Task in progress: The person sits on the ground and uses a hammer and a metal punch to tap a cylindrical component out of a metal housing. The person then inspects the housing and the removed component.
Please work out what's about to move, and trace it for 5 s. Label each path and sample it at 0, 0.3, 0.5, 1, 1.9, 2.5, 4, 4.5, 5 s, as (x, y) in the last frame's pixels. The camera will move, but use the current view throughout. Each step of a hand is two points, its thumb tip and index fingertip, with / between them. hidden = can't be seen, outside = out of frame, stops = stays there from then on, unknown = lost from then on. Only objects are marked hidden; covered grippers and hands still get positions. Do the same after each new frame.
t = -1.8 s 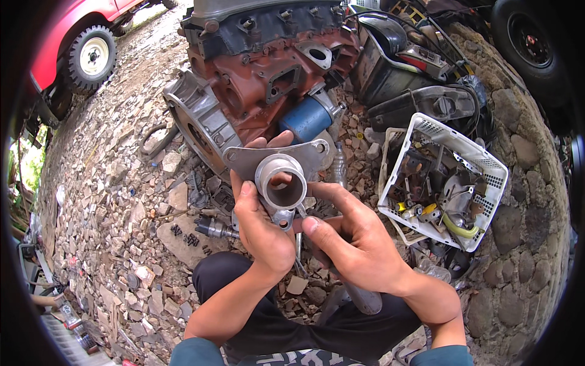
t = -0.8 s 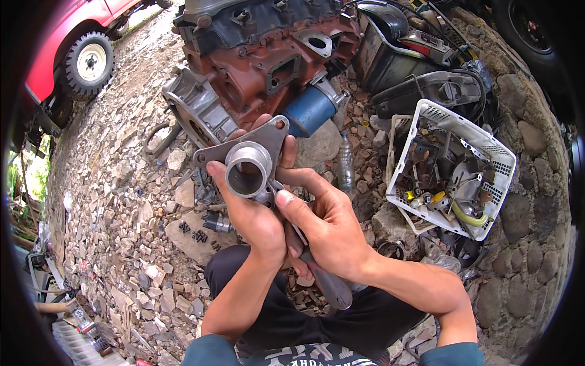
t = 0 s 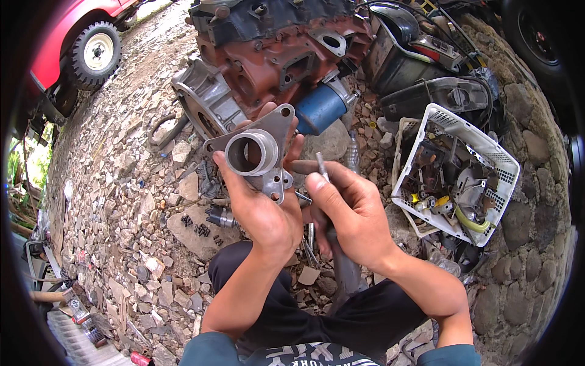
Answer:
triangular metal flange housing with tube: (258, 153) (276, 154) (298, 149) (330, 186) (331, 160) (320, 170) (322, 179) stops
dark-handled flat screwdriver: (335, 229) (338, 221) (354, 212) (403, 193) (378, 214) (376, 230) (368, 228) stops
left hand: (214, 156)/(246, 117) (229, 156)/(266, 116) (238, 145)/(296, 118) (310, 152)/(332, 153) (353, 179)/(317, 125) (350, 187)/(311, 135) (360, 192)/(319, 159) (359, 191)/(317, 160) (363, 192)/(320, 166)
right hand: (312, 181)/(293, 174) (301, 191)/(297, 183) (323, 176)/(318, 170) (374, 158)/(368, 156) (365, 191)/(372, 125) (361, 203)/(369, 148) (354, 202)/(364, 159) stops

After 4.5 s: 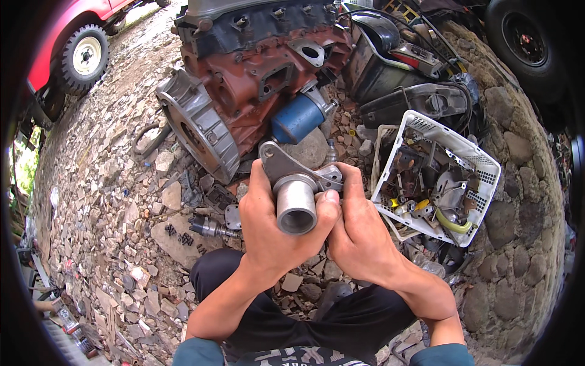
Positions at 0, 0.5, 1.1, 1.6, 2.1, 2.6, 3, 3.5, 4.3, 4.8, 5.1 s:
triangular metal flange housing with tube: (296, 188) (300, 188) (302, 187) (302, 187) (304, 189) (290, 168) (301, 178) (303, 183) (314, 194) (294, 180) (280, 170)
dark-handled flat screwdriver: (340, 229) (343, 228) hidden hidden hidden (381, 205) (383, 203) (350, 225) (400, 201) (377, 252) (352, 204)
left hand: (332, 196)/(291, 169) (336, 197)/(294, 174) (339, 198)/(298, 178) (339, 199)/(299, 179) (343, 199)/(302, 181) (261, 164)/(285, 146) (288, 168)/(303, 156) (302, 179)/(306, 172) (267, 162)/(314, 170) (327, 198)/(301, 164) (306, 180)/(279, 156)
right hand: (326, 204)/(335, 167) (329, 207)/(338, 166) (333, 205)/(335, 163) (332, 203)/(335, 166) (334, 199)/(334, 171) (372, 167)/(362, 165) (338, 188)/(336, 165) (335, 201)/(326, 186) (398, 141)/(381, 170) (370, 227)/(365, 237) (346, 181)/(328, 171)

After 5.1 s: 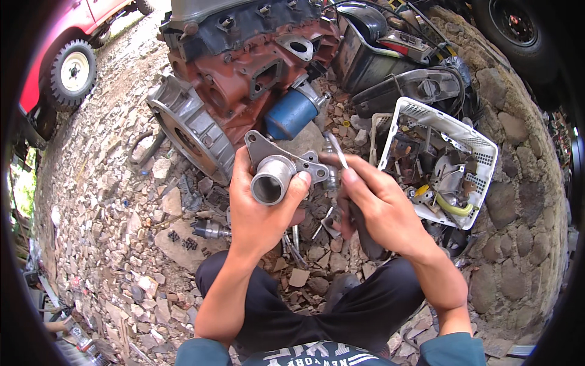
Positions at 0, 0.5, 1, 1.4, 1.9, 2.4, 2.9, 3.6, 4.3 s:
triangular metal flange housing with tube: (279, 168) (249, 179) (260, 183) (270, 187) (274, 183) (276, 180) (282, 175) (272, 169) (272, 222)
dark-handled flat screwdriver: (353, 197) (310, 196) (300, 191) (306, 192) (310, 192) (311, 191) (346, 192) (329, 195) (299, 219)
left hand: (305, 176)/(276, 154) (275, 180)/(242, 159) (285, 190)/(252, 161) (294, 196)/(265, 171) (298, 192)/(269, 169) (299, 189)/(274, 168) (307, 183)/(278, 161) (301, 177)/(267, 156) (279, 222)/(262, 214)
right hand: (345, 174)/(326, 165) (308, 203)/(294, 144) (318, 217)/(300, 156) (321, 220)/(302, 165) (313, 212)/(307, 160) (320, 214)/(311, 158) (337, 204)/(346, 141) (323, 203)/(327, 189) (294, 211)/(297, 214)

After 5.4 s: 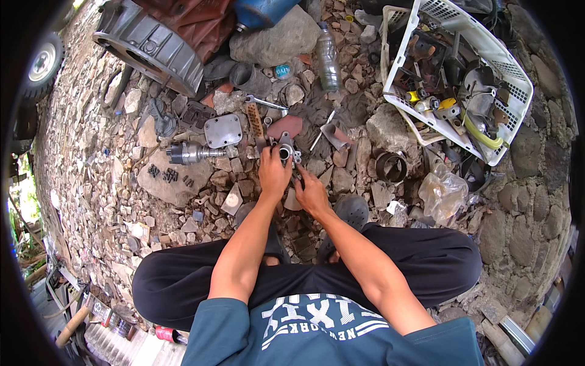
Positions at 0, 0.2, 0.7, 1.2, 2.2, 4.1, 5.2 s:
triangular metal flange housing with tube: (286, 151) (286, 152) (290, 153) (285, 152) (304, 133) (304, 132) (307, 136)
dark-handled flat screwdriver: (301, 181) (298, 181) (301, 173) (298, 171) (321, 163) (314, 154) (317, 159)
left hand: (290, 158)/(280, 147) (289, 157)/(280, 146) (292, 159)/(283, 148) (289, 163)/(270, 149) (305, 140)/(295, 123) (306, 137)/(299, 122) (310, 142)/(303, 127)
right hand: (298, 181)/(300, 163) (296, 180)/(299, 164) (299, 175)/(299, 156) (296, 171)/(297, 157) (318, 161)/(320, 147) (311, 156)/(312, 147) (317, 162)/(318, 152)

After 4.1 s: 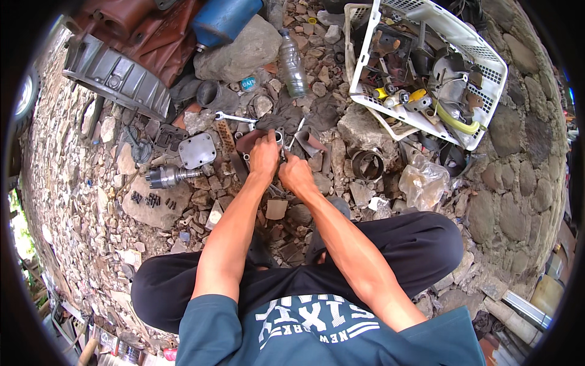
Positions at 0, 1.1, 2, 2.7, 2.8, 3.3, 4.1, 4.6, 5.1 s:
dark-handled flat screwdriver: (288, 162) (292, 167) (290, 163) (289, 165) (291, 164) (291, 162) (289, 161) (292, 162) (299, 157)
right hand: (285, 165)/(286, 155) (291, 170)/(292, 159) (290, 164)/(288, 158) (289, 166)/(288, 157) (289, 164)/(289, 155) (290, 170)/(292, 157) (288, 161)/(288, 153) (293, 164)/(291, 154) (295, 153)/(296, 145)

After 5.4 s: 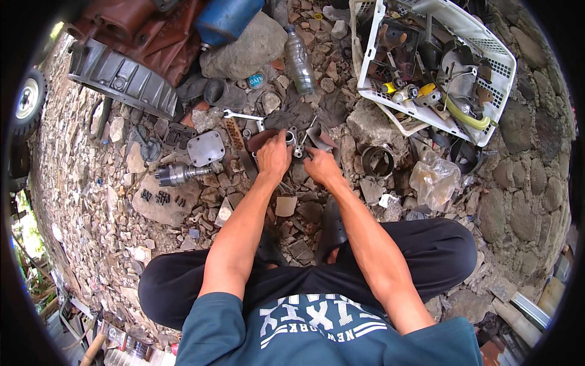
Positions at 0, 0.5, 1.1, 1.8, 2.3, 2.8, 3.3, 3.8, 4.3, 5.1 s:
triangular metal flange housing with tube: (290, 141) (289, 141) (288, 138) (286, 138) (282, 136) (282, 132) (285, 133) (291, 128) (292, 125) (287, 127)
dark-handled flat screwdriver: (313, 159) (309, 160) (305, 156) (307, 145) (315, 136) (313, 143) (322, 138) (327, 137) (318, 135) (307, 140)
left hand: (290, 147)/(282, 132) (292, 146)/(283, 131) (290, 144)/(281, 131) (290, 144)/(280, 133) (287, 142)/(282, 121) (287, 134)/(284, 134) (289, 126)/(279, 125) (290, 135)/(286, 121) (284, 133)/(291, 118) (300, 154)/(294, 139)
right hand: (308, 159)/(308, 148) (307, 161)/(303, 153) (303, 159)/(300, 148) (302, 147)/(301, 138) (311, 140)/(314, 135) (308, 147)/(311, 144) (316, 143)/(322, 134) (317, 139)/(329, 133) (316, 139)/(321, 130) (312, 145)/(311, 136)

